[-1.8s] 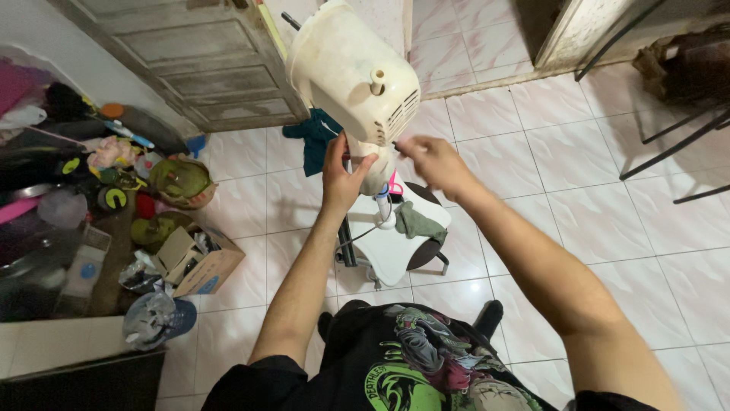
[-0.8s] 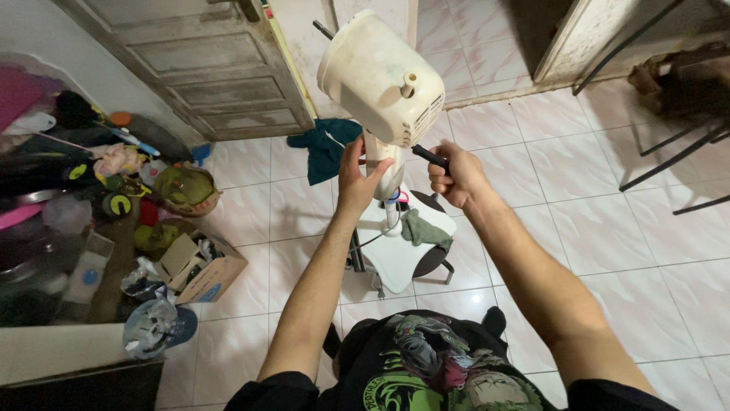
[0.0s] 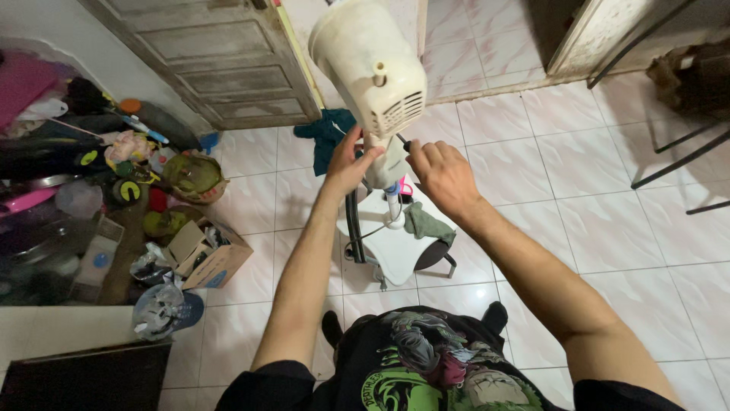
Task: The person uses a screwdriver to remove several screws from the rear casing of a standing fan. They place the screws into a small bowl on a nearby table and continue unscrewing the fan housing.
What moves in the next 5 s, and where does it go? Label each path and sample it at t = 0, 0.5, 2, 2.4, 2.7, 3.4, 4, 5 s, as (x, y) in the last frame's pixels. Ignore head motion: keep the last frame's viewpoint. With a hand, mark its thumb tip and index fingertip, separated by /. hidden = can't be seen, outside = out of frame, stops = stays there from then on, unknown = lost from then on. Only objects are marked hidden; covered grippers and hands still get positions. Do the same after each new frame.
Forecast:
black-handled screwdriver: (407, 146) (411, 144) (415, 113) (412, 116) (420, 114) (410, 122) (414, 128) (411, 130)
left hand: (383, 149)/(371, 120) (383, 147)/(370, 121) (380, 120)/(357, 94) (380, 121)/(359, 95) (382, 123)/(360, 95) (382, 127)/(361, 101) (383, 129)/(361, 102) (380, 134)/(365, 109)
right hand: (408, 158)/(421, 158) (411, 146)/(421, 151) (421, 120)/(427, 122) (417, 130)/(417, 116) (433, 107)/(419, 131) (425, 120)/(426, 121) (415, 144)/(423, 134) (412, 143)/(423, 136)

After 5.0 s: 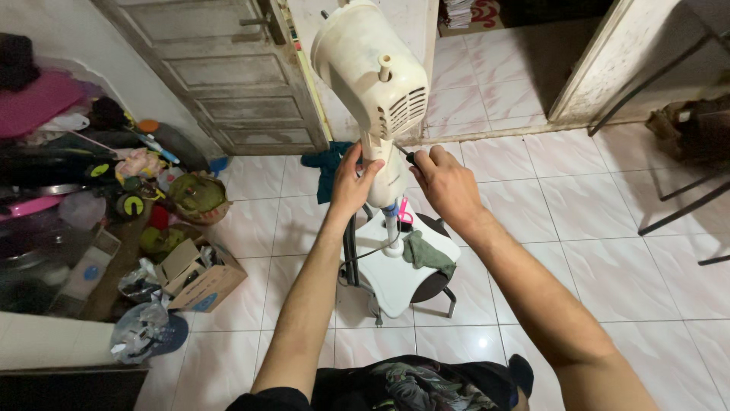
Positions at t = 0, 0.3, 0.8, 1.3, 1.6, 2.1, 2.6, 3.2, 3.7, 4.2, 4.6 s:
left hand: (382, 163)/(369, 139) (383, 165)/(361, 137) (392, 168)/(393, 171) (382, 162)/(392, 155) (381, 159)/(391, 151) (374, 166)/(357, 156) (385, 166)/(360, 142) (381, 178)/(358, 166) (375, 166)/(395, 159) (379, 162)/(398, 155) (382, 160)/(396, 150)
right hand: (411, 170)/(422, 165) (420, 155)/(413, 176) (407, 168)/(422, 173) (408, 171)/(418, 173) (409, 172)/(420, 175) (412, 170)/(420, 174) (407, 168)/(421, 165) (407, 165)/(419, 163) (408, 166)/(421, 172) (412, 167)/(426, 172) (415, 169)/(427, 173)

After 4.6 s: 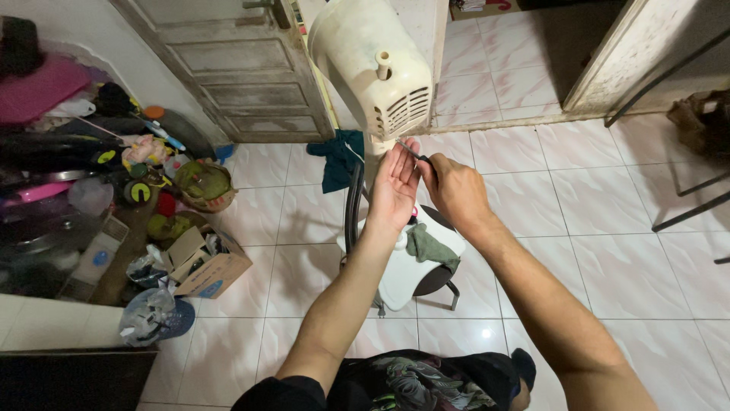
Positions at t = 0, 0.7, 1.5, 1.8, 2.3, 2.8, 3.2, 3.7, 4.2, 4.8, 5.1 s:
black-handled screwdriver: (423, 160) (447, 174) (684, 214) outside outside outside outside outside outside outside (638, 61)
small metal screw: hidden hidden (603, 158) (709, 152) outside hidden hidden hidden hidden hidden hidden
left hand: (388, 152)/(403, 142) (409, 154)/(420, 149) (596, 160)/(600, 166) (705, 153)/(707, 158) outside outside outside outside outside outside/(713, 4) (566, 118)/(546, 111)
right hand: (421, 164)/(434, 168) (446, 179)/(453, 181) (699, 224)/(666, 223) outside outside outside outside outside outside outside (650, 60)/(626, 66)

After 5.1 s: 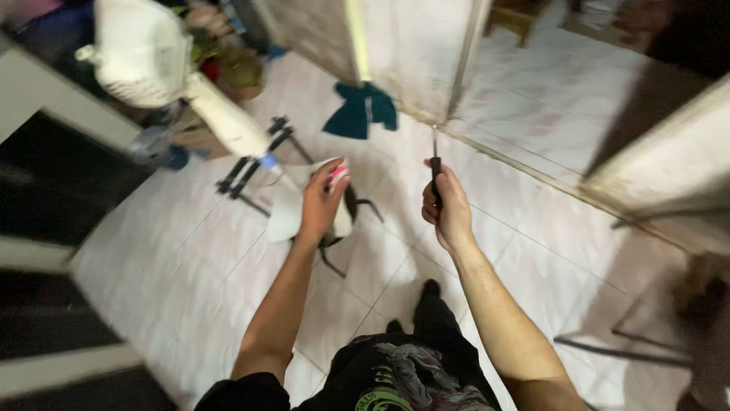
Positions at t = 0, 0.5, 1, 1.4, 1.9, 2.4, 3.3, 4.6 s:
black-handled screwdriver: (436, 168) (294, 168) (278, 154) (251, 145) (258, 142) (250, 135) (234, 133) (214, 129)
left hand: (347, 178)/(341, 161) (215, 177)/(210, 167) (224, 117)/(209, 96) (227, 99)/(235, 84) (239, 95)/(236, 77) (242, 98)/(236, 76) (225, 109)/(232, 92) (229, 111)/(237, 98)
right hand: (443, 175)/(427, 165) (304, 177)/(299, 183) (282, 160)/(284, 169) (250, 154)/(253, 159) (257, 150)/(262, 152) (246, 143)/(252, 145) (234, 137)/(236, 144) (209, 132)/(216, 136)

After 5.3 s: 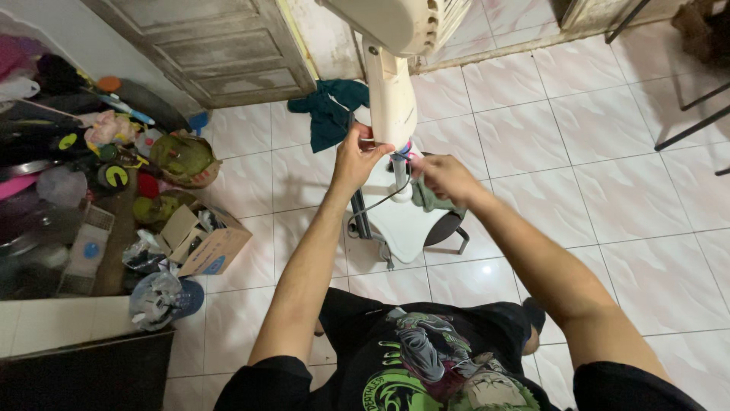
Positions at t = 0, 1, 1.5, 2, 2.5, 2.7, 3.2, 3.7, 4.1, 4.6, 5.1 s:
right hand: (420, 160)/(419, 169) (417, 168)/(424, 165) (420, 160)/(421, 164) (418, 167)/(416, 170) (421, 164)/(420, 166) (423, 163)/(426, 160) (422, 168)/(420, 170) (429, 156)/(427, 176) (421, 178)/(419, 163) (430, 176)/(423, 163) (420, 176)/(425, 164)

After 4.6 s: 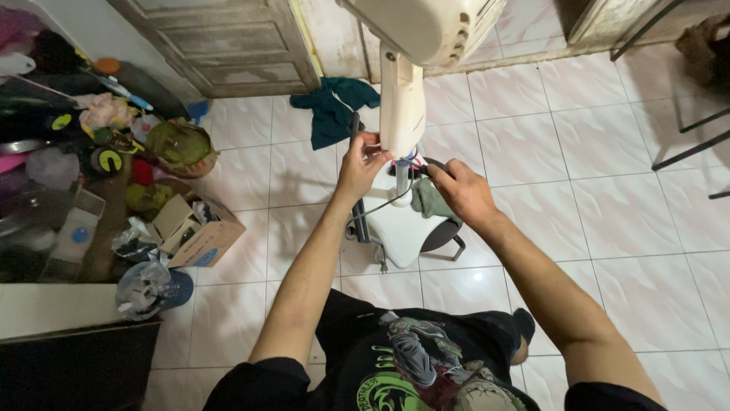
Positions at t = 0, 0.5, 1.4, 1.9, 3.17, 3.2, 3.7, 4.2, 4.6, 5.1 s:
left hand: (392, 155)/(380, 139) (391, 156)/(380, 140) (392, 155)/(381, 140) (393, 155)/(382, 141) (394, 162)/(378, 138) (394, 161)/(379, 138) (391, 161)/(382, 146) (393, 151)/(382, 123) (395, 167)/(377, 162) (395, 163)/(401, 160)
right hand: (436, 184)/(430, 171) (427, 184)/(432, 173) (432, 170)/(435, 171) (431, 180)/(437, 175) (435, 164)/(428, 187) (439, 163)/(428, 189) (436, 166)/(426, 188) (426, 189)/(425, 177) (427, 173)/(428, 174) (424, 178)/(429, 171)

